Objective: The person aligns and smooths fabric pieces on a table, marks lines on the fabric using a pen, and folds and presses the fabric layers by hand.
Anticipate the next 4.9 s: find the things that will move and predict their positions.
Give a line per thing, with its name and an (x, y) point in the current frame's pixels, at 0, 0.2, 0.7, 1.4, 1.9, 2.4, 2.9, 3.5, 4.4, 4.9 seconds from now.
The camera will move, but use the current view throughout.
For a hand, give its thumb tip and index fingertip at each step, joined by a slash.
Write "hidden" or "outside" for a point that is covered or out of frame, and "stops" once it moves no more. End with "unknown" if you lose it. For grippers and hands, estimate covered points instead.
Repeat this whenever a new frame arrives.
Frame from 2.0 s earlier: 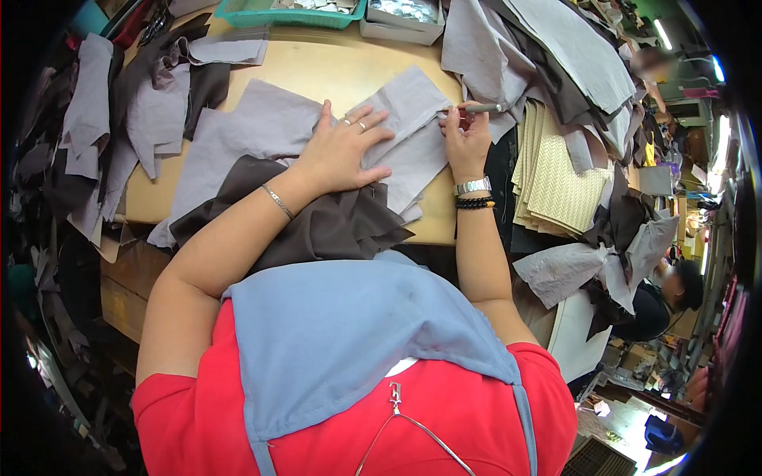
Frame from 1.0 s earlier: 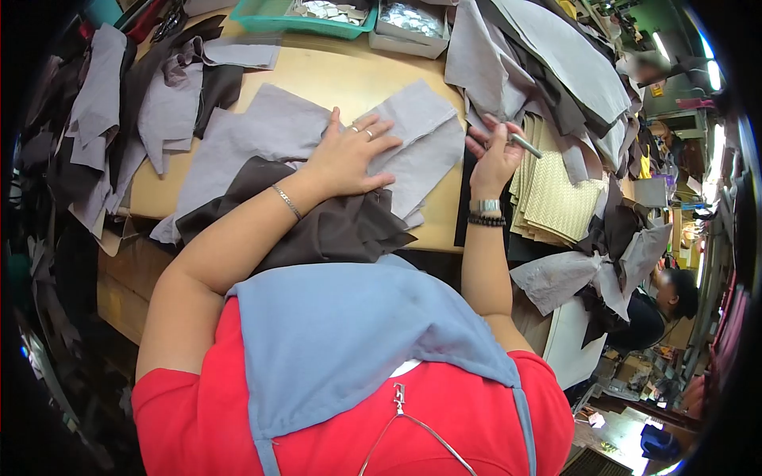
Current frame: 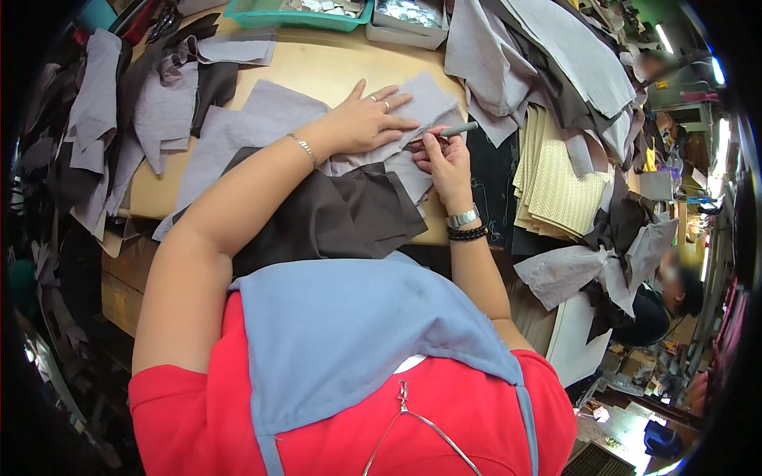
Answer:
gray pen-like tool: (448, 132) (446, 136) (456, 153) (433, 151) (429, 160) (447, 164) (436, 169) (431, 169) (428, 172) (467, 155)
right hand: (425, 133)/(426, 132) (422, 141)/(424, 137) (431, 149)/(434, 144) (410, 155)/(410, 149) (404, 164)/(405, 160) (423, 166)/(424, 160) (409, 172)/(411, 164) (406, 172)/(409, 165) (401, 175)/(403, 167) (440, 159)/(441, 149)

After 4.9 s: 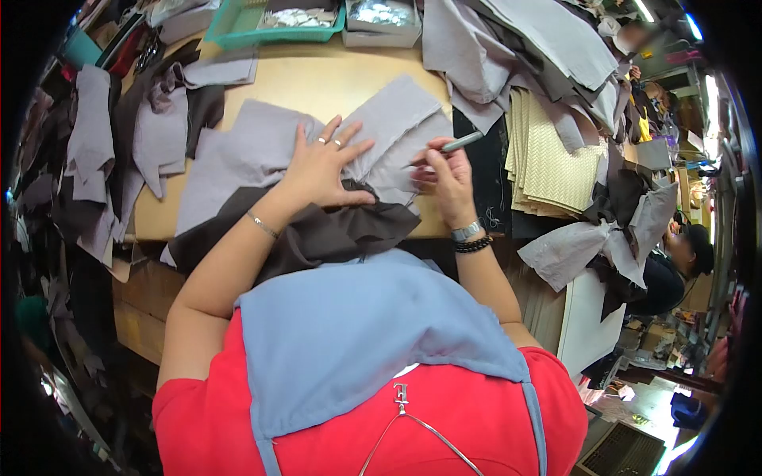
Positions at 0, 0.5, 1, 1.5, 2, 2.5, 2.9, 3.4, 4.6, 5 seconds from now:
gray pen-like tool: (454, 145) (465, 143) (474, 141) stops
left hand: (369, 202)/(367, 143) (406, 176)/(407, 117) (393, 174)/(398, 121) (393, 179)/(396, 122) (393, 179)/(398, 125) (411, 169)/(409, 120) (417, 165)/(409, 113) (407, 170)/(407, 118) (381, 194)/(373, 150) (376, 196)/(373, 155)
right hand: (427, 153)/(427, 143) (436, 139)/(444, 121) (412, 140)/(413, 125) (412, 139)/(411, 126) (411, 135)/(418, 118) (419, 131)/(428, 108) (428, 124)/(433, 98) (425, 135)/(420, 116) (424, 122)/(421, 101) (399, 158)/(390, 141)

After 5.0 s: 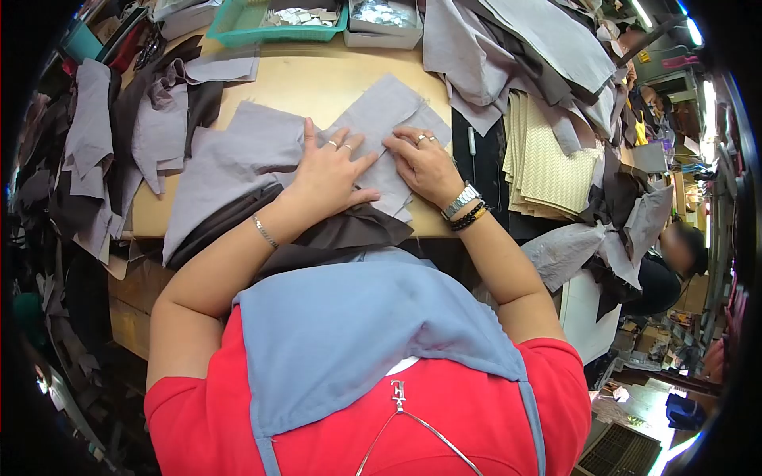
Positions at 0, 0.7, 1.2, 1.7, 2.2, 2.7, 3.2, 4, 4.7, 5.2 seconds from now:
light gray and dark brown sewn fabric piece: (316, 184) (317, 184) (315, 185) (320, 183) (317, 185) (322, 181) (315, 182) (326, 179) (328, 175) (334, 174)
left hand: (375, 196)/(372, 154) (373, 198)/(369, 159) (372, 196)/(369, 159) (353, 207)/(350, 181) (343, 211)/(338, 184) (343, 210)/(349, 182) (346, 209)/(348, 182) (389, 141)/(401, 122) (402, 119)/(407, 97) (407, 114)/(404, 108)
right hand: (398, 158)/(389, 141) (413, 138)/(414, 111) (388, 157)/(386, 139) (374, 197)/(366, 165) (369, 204)/(358, 178) (373, 197)/(371, 163) (414, 127)/(427, 104) (408, 151)/(414, 130) (420, 130)/(434, 109) (420, 121)/(423, 117)

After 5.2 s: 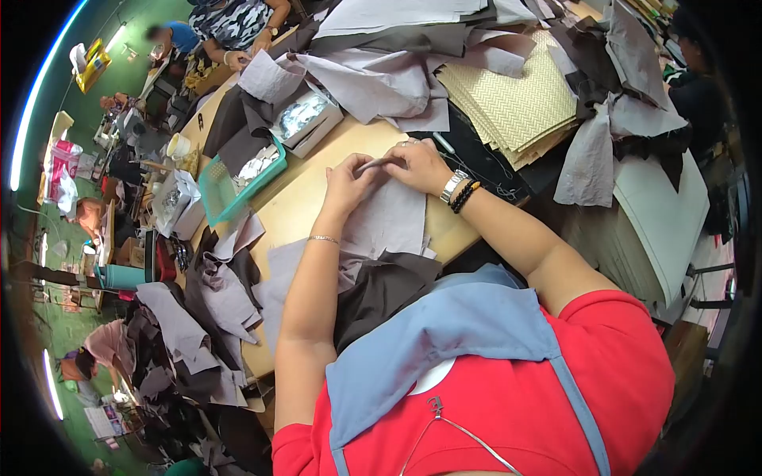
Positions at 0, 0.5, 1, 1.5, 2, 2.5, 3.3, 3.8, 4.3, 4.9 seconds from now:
light gray and dark brown sewn fabric piece: (355, 259) (355, 259) (360, 259) (349, 287) (345, 281) (387, 177) (602, 60) (593, 60) stops
left hand: (377, 170)/(373, 167) (377, 162)/(374, 164) (363, 159)/(366, 158) (382, 260)/(377, 278) (378, 256)/(367, 260) (354, 303)/(335, 299) (390, 260)/(385, 253) (370, 200)/(375, 175) (435, 231)/(427, 186) (346, 251)/(312, 220)
right hand: (386, 170)/(388, 163) (387, 165)/(393, 165) (378, 201)/(382, 158) (421, 261)/(417, 242) (408, 294)/(378, 222) (399, 92)/(386, 82) (608, 117)/(617, 97) (369, 112)/(306, 138) (281, 180)/(266, 132) (378, 227)/(364, 210)

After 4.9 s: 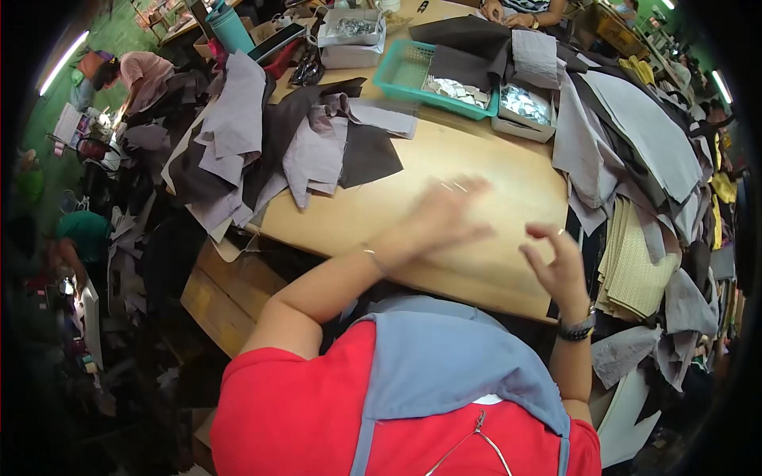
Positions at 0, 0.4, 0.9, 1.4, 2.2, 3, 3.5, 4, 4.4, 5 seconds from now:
light gray and dark brown sewn fabric piece: (229, 125) (229, 125) (272, 111) (432, 185) (452, 207) (486, 230) (483, 217) (473, 220) (364, 233) (494, 239)
left hand: (488, 239)/(483, 187) (283, 102)/(230, 100) (326, 82)/(323, 74) (459, 224)/(454, 180) (388, 130)/(379, 120) (502, 195)/(506, 180) (497, 141)/(504, 150) (414, 130)/(420, 122) (202, 157)/(202, 142) (505, 144)/(510, 150)
right hand: (524, 250)/(531, 230) (509, 267)/(511, 263) (511, 264)/(513, 262) (501, 246)/(517, 225) (545, 258)/(546, 257) (534, 217)/(552, 197) (513, 152)/(519, 134) (505, 176)/(510, 155) (437, 243)/(398, 206) (537, 223)/(526, 208)

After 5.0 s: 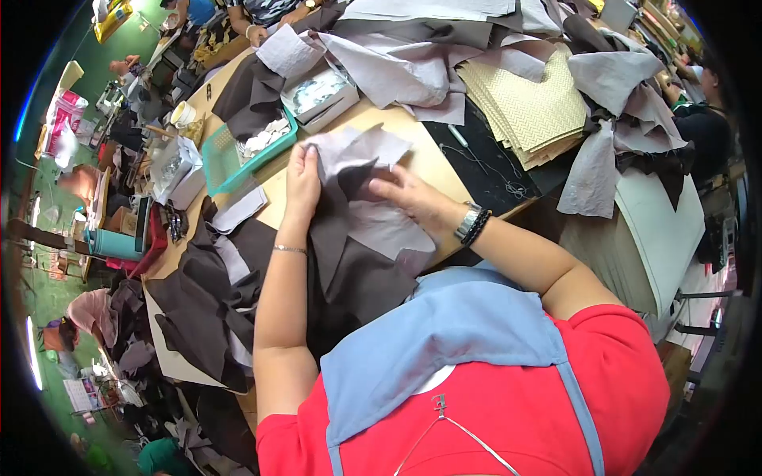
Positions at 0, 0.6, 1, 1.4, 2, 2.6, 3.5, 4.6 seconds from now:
gray pen-like tool: (458, 137) (458, 137) (458, 137) (458, 137) (458, 137) (422, 129) (384, 181) (383, 181)
light gray and dark brown sewn fabric piece: (357, 226) (358, 228) (351, 233) (352, 237) (360, 245) (357, 256) (357, 247) hidden
left hand: (311, 146)/(321, 144) (356, 205)/(343, 181) (369, 228)/(334, 181) (355, 239)/(331, 198) (362, 231)/(335, 203) (372, 240)/(344, 205) (368, 226)/(353, 193) unknown
right hand: (372, 182)/(371, 171) (377, 274)/(398, 266) (374, 227)/(364, 203) (387, 229)/(383, 208) (396, 200)/(403, 192) (413, 138)/(413, 129) (374, 196)/(373, 184) (368, 193)/(366, 186)

